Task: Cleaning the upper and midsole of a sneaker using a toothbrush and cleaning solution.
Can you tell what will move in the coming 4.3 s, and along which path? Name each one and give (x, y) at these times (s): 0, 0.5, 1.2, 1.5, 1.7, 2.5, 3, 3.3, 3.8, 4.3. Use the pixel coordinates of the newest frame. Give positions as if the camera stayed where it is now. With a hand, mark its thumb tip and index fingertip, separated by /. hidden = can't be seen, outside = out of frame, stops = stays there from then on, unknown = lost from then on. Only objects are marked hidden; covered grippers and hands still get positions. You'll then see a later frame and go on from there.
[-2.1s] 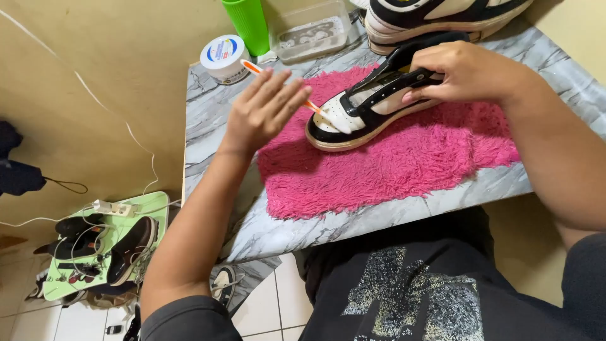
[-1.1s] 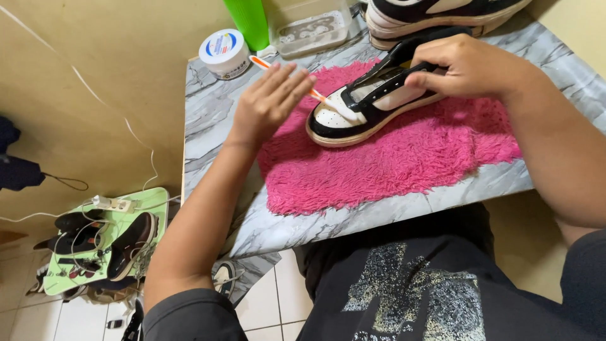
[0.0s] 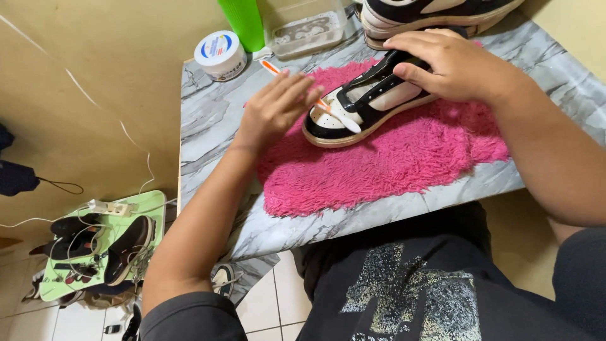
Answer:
orange and white toothbrush: (311, 96) (290, 86) (282, 85) (282, 90) (279, 90) (271, 92) (286, 96) (279, 95) (279, 91) (263, 80)
left hand: (314, 96)/(323, 88) (295, 87)/(298, 75) (290, 84)/(286, 82) (289, 84)/(280, 86) (281, 82)/(279, 86) (280, 84)/(269, 90) (302, 96)/(294, 93) (293, 92)/(284, 93) (294, 91)/(284, 91) (277, 75)/(266, 77)

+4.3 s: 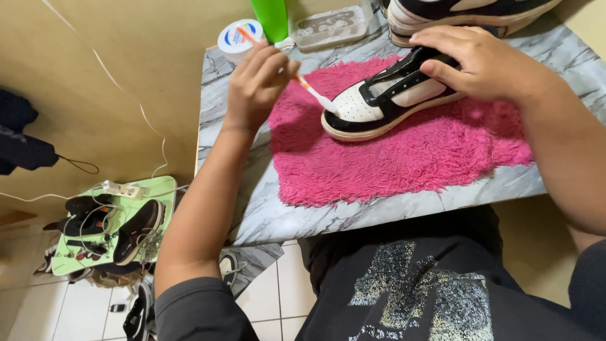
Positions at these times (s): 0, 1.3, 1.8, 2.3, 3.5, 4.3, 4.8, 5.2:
orange and white toothbrush: (287, 69) (280, 66) (278, 65) (290, 72) (357, 117) (359, 117) (361, 117) (364, 119)
black and white sneaker: (402, 86) (394, 81) (404, 96) (401, 101) stops
left hand: (301, 65)/(290, 66) (273, 54)/(281, 58) (268, 53)/(278, 56) (285, 61)/(292, 66) (368, 109)/(356, 111) (367, 109)/(361, 109) (369, 110)/(360, 108) (372, 113)/(365, 110)
right hand: (425, 65)/(412, 41) (429, 81)/(445, 74) (449, 66)/(449, 63) (434, 62)/(431, 63) (415, 62)/(407, 39) (415, 61)/(416, 34) (416, 61)/(420, 30) (416, 61)/(420, 29)

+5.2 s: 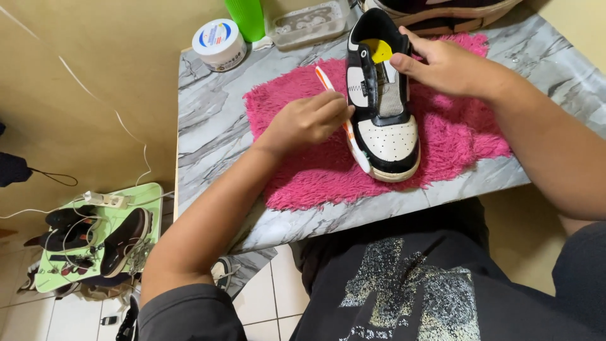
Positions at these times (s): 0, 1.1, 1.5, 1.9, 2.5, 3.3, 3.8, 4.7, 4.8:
orange and white toothbrush: (344, 118) (330, 110) (328, 104) (333, 103) (349, 121) (334, 96) (329, 99) (332, 105) (331, 106)
left hand: (351, 112)/(344, 109) (339, 101)/(327, 104) (334, 95)/(323, 100) (342, 98)/(330, 98) (363, 116)/(350, 113) (340, 90)/(330, 91) (333, 91)/(323, 96) (339, 96)/(331, 97) (338, 100)/(331, 97)

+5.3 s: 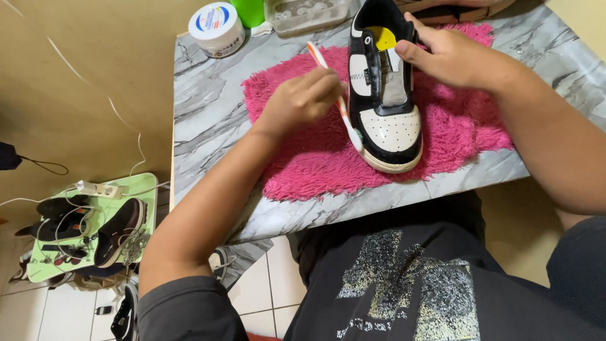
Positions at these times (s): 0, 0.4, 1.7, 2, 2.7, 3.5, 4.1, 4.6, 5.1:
orange and white toothbrush: (337, 96) (318, 82) (299, 74) (301, 73) (297, 68) (326, 99) (339, 107) (319, 97) (303, 86)
black and white sneaker: (383, 86) (379, 89) (397, 80) (392, 83) (391, 81) (412, 79) stops
left hand: (342, 85)/(333, 88) (321, 68)/(307, 84) (299, 63)/(299, 66) (302, 62)/(303, 65) (292, 56)/(297, 57) (312, 84)/(335, 81) (335, 102)/(343, 95) (326, 102)/(324, 96) (310, 89)/(307, 86)
right hand: (396, 46)/(396, 10) (395, 47)/(394, 14) (399, 44)/(407, 13) (381, 85)/(398, 70) (407, 75)/(411, 76) (420, 47)/(401, 42) (413, 59)/(402, 43) stops

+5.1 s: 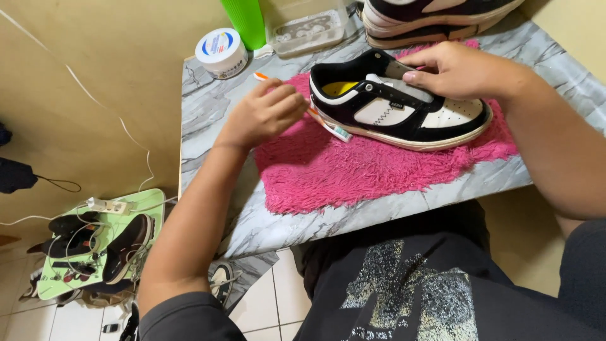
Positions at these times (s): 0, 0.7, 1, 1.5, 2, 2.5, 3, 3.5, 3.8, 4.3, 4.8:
orange and white toothbrush: (302, 105) (306, 124) (319, 96) (292, 76) (210, 102) (173, 121) (177, 124) (201, 64) (318, 39) (379, 11) (378, 5)
black and white sneaker: (399, 104) (402, 104) (397, 106) (349, 122) (265, 108) (211, 134) (213, 133) (216, 125) stops
black and white sneaker: (440, 7) (440, 7) (440, 7) (440, 7) (440, 7) (440, 7) (440, 7) (440, 7) (440, 7) outside outside
left hand: (308, 108)/(306, 105) (309, 124)/(300, 120) (328, 107)/(328, 77) (303, 89)/(301, 77) (218, 85)/(226, 98) (173, 108)/(187, 126) (178, 108)/(190, 126) (208, 52)/(219, 78) (324, 20)/(333, 48) outside/(377, 0) outside
right hand: (406, 78)/(394, 64) (407, 71)/(391, 70) (405, 74)/(392, 64) (369, 92)/(355, 80) (291, 84)/(283, 85) (217, 110)/(218, 111) (210, 121)/(224, 107) (277, 105)/(273, 93) (371, 34)/(366, 23) outside outside

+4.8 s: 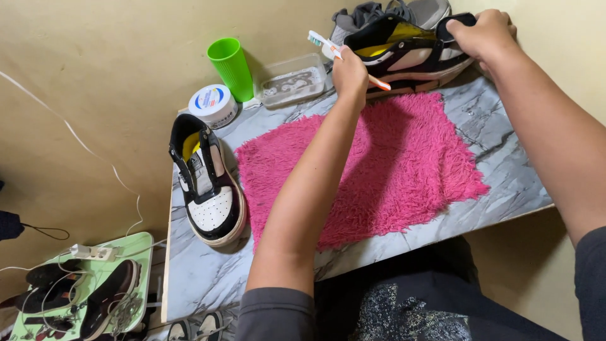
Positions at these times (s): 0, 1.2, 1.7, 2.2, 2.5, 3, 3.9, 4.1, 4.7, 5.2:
orange and white toothbrush: (348, 62) (337, 60) (278, 66) (261, 129) (261, 136) (291, 113) (326, 67) (328, 60) (312, 68) (312, 76)
black and white sneaker: (411, 56) (408, 59) (362, 97) (340, 150) (340, 153) (347, 157) (346, 155) stops
left hand: (341, 49)/(349, 55) (328, 45)/(343, 57) (276, 51)/(293, 67) (258, 114)/(271, 135) (261, 119)/(265, 146) (293, 94)/(303, 105) (308, 143)/(307, 132) (309, 157)/(300, 131) (296, 154)/(294, 134) (290, 151)/(283, 136)
right hand: (449, 22)/(464, 40) (456, 32)/(465, 33) (430, 110)/(413, 93) (411, 156)/(391, 152) (409, 147)/(398, 143) (357, 110)/(351, 114) (349, 97)/(339, 97) (347, 69)/(342, 78) (327, 68)/(325, 74) (328, 74)/(326, 80)

